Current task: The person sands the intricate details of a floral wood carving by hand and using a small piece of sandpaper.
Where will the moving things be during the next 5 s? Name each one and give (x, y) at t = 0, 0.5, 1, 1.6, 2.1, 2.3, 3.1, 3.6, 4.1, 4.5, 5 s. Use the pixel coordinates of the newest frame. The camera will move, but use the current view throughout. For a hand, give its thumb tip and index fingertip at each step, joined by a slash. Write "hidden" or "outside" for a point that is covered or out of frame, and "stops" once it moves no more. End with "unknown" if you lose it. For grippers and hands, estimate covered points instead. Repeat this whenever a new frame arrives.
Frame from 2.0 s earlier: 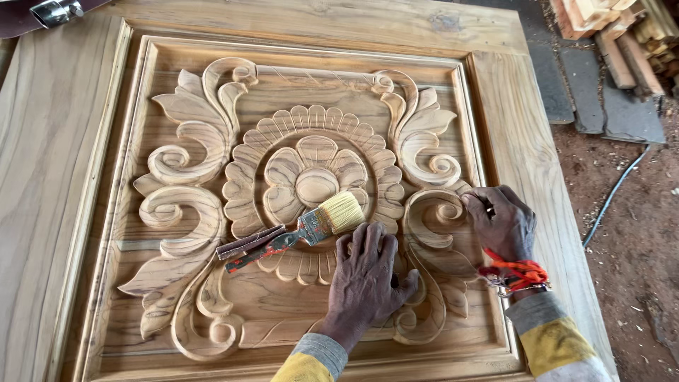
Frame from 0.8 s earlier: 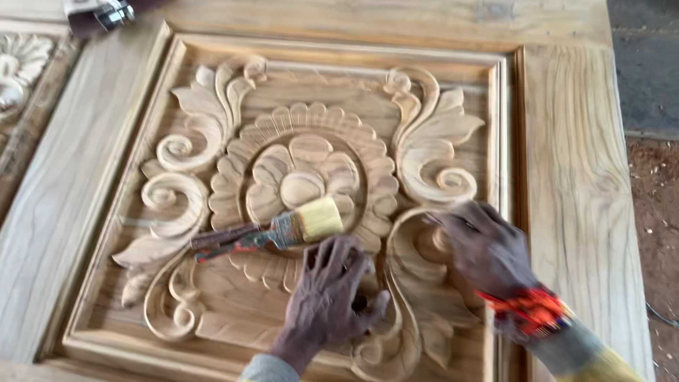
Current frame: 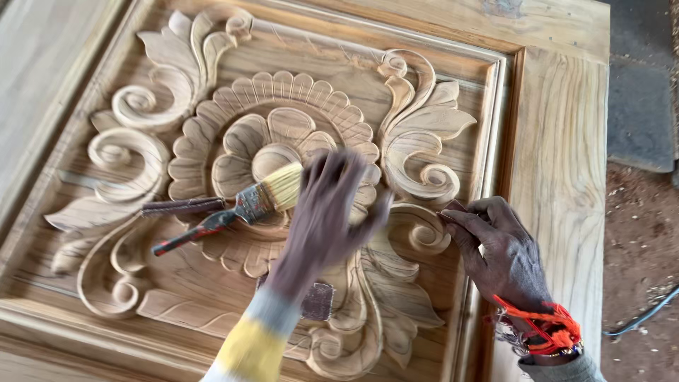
small folded piece of sandpaper: (452, 210) (431, 212) (430, 213) (431, 211) (438, 225) (431, 228) (424, 222) (436, 233) (430, 229) stops
left hand: (384, 200)/(366, 170) (404, 149)/(380, 127) (394, 151)/(371, 123) (389, 149)/(367, 121) (395, 148)/(372, 122) (397, 150)/(376, 126) (398, 156)/(377, 131) (397, 154)/(374, 131) (396, 154)/(376, 130) (395, 150)/(371, 125) (399, 149)/(377, 126)
right hand: (450, 229)/(448, 210) (449, 228)/(436, 211) (445, 225)/(439, 211) (446, 228)/(439, 212) (445, 233)/(433, 217) (451, 240)/(440, 223) (443, 231)/(437, 230) (444, 243)/(432, 230) (441, 244)/(434, 231) (440, 242)/(430, 226) (442, 245)/(437, 237)

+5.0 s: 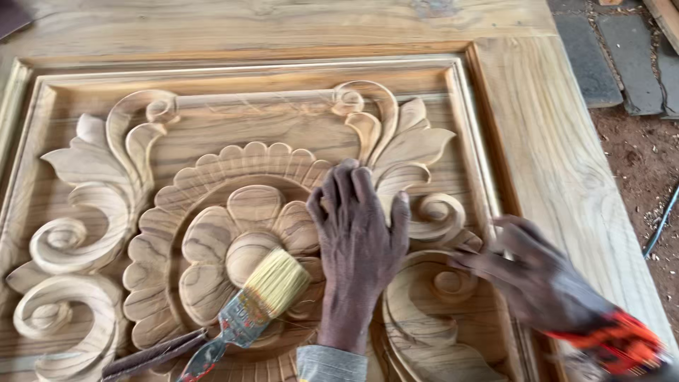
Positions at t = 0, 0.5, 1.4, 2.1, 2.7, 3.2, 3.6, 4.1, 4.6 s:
small folded piece of sandpaper: (458, 258) (442, 250) (449, 244) (477, 234) (476, 215) (472, 211) (467, 200) stops
paintbrush with yellow bristles: (243, 318) (243, 318) (243, 318) (243, 318) (241, 316) (255, 310) stops
left hand: (403, 191)/(367, 170) (400, 192)/(366, 172) (395, 194)/(359, 173) (394, 192)/(358, 168) (383, 210)/(366, 174) (376, 204)/(361, 172) (377, 208)/(361, 176) (381, 207)/(362, 175) (379, 200)/(362, 171)
right hand: (477, 273)/(469, 265) (483, 272)/(463, 256) (461, 269)/(446, 245) (463, 238)/(474, 234) (465, 212)/(481, 200) (473, 209)/(477, 205) (473, 200)/(467, 199) (467, 197)/(462, 191) (466, 205)/(462, 193)

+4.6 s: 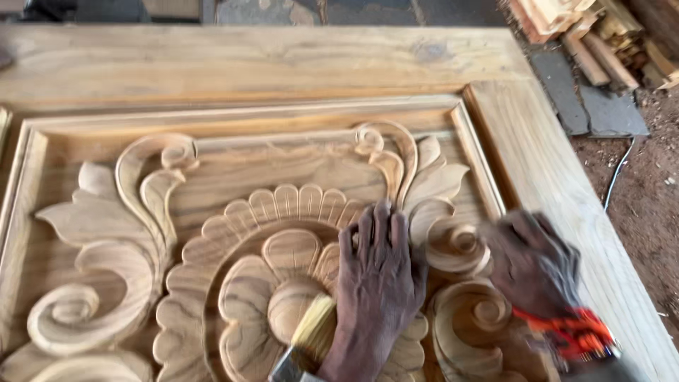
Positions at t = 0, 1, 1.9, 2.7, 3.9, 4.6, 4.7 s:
small folded piece of sandpaper: (485, 231) (488, 232) (443, 260) (430, 256) (422, 258) (415, 218) (411, 257)
left hand: (412, 240)/(391, 212) (415, 242)/(396, 212) (407, 251)/(393, 206) (400, 237)/(390, 204) (391, 243)/(389, 203) (395, 254)/(390, 214) (391, 248)/(389, 215)
right hand: (481, 238)/(477, 228) (488, 230)/(484, 230) (459, 272)/(448, 254) (446, 288)/(436, 239) (438, 292)/(421, 249) (431, 268)/(423, 221) (428, 301)/(417, 252)

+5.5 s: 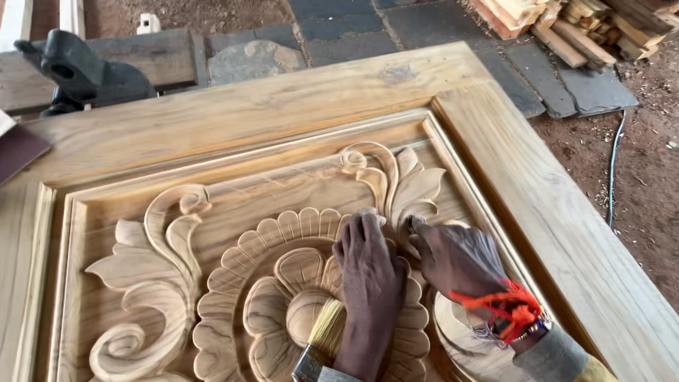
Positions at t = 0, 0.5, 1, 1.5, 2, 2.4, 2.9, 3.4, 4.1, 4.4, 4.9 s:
small folded piece of sandpaper: (411, 224) (416, 257) (410, 219) (418, 235) (432, 217) (419, 212) (399, 199) (409, 198) (403, 177) (398, 173) (408, 212)
paintbrush with yellow bristles: (311, 364) (311, 364) (311, 364) (311, 364) (311, 364) (266, 354) (274, 342) stops
left hand: (388, 252)/(379, 219) (385, 239)/(375, 210) (390, 250)/(381, 221) (374, 237)/(363, 205) (357, 231)/(342, 203) (337, 237)/(318, 200) (342, 237)/(326, 200) (341, 233)/(328, 199) (347, 247)/(339, 209) (343, 247)/(336, 213) (340, 242)/(330, 204)
right hand: (436, 259)/(425, 229) (437, 292)/(429, 270) (430, 252)/(425, 238) (429, 261)/(426, 252) (450, 214)/(440, 231) (413, 218)/(422, 218) (395, 195)/(408, 195) (404, 189)/(414, 196) (405, 180)/(415, 177) (398, 174)/(410, 174) (413, 216)/(409, 203)

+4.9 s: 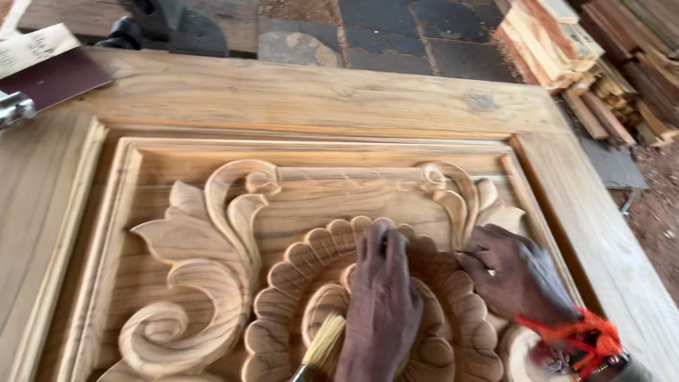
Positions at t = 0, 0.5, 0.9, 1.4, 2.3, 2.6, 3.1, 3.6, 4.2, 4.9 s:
small folded piece of sandpaper: (463, 256) (459, 211) (465, 232) (478, 226) (493, 231) (518, 209) (507, 204) (515, 216) (519, 235) (517, 239)
left hand: (394, 274)/(396, 229) (401, 282)/(404, 239) (402, 281)/(399, 235) (410, 281)/(402, 233) (360, 261)/(358, 235) (350, 251)/(335, 214) (342, 257)/(339, 216) (346, 259)/(341, 214) (349, 254)/(342, 215) (352, 256)/(348, 216)
right hand: (467, 262)/(465, 247) (467, 218)/(476, 220) (465, 226)/(470, 231) (479, 215)/(489, 222) (503, 234)/(504, 236) (518, 208)/(530, 212) (513, 208)/(524, 208) (517, 213)/(527, 222) (513, 225)/(523, 238) (522, 203)/(526, 220)

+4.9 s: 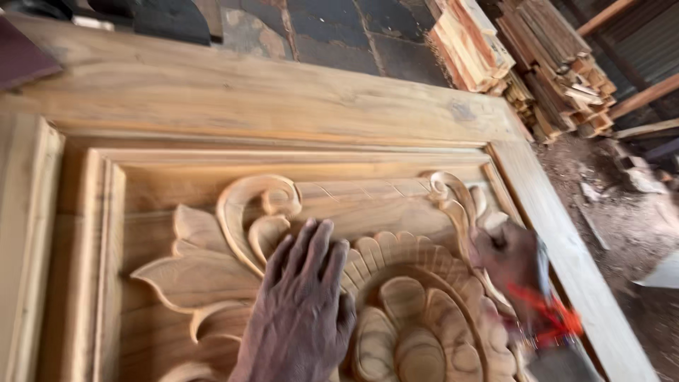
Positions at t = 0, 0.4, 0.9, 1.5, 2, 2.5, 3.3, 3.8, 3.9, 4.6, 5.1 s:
small folded piece of sandpaper: (474, 237) (462, 236) (463, 210) (465, 204) (467, 206) (470, 197) (424, 178) (431, 180) (415, 160) (398, 153) (435, 169)
left hand: (348, 290)/(336, 241) (370, 285)/(326, 229) (355, 289)/(343, 236) (361, 284)/(344, 236) (359, 280)/(344, 231) (361, 276)/(347, 225) (413, 216)/(375, 185) (393, 225)/(361, 196) (392, 225)/(361, 197) (397, 224)/(364, 198) (397, 218)/(363, 188)
right hand: (477, 203)/(481, 219) (455, 230)/(465, 241) (445, 205)/(453, 216) (464, 203)/(473, 212) (471, 208)/(479, 218) (473, 191)/(487, 203) (428, 183)/(426, 175) (428, 180)/(434, 177) (413, 167)/(419, 163) (407, 155)/(413, 153) (432, 163)/(437, 161)

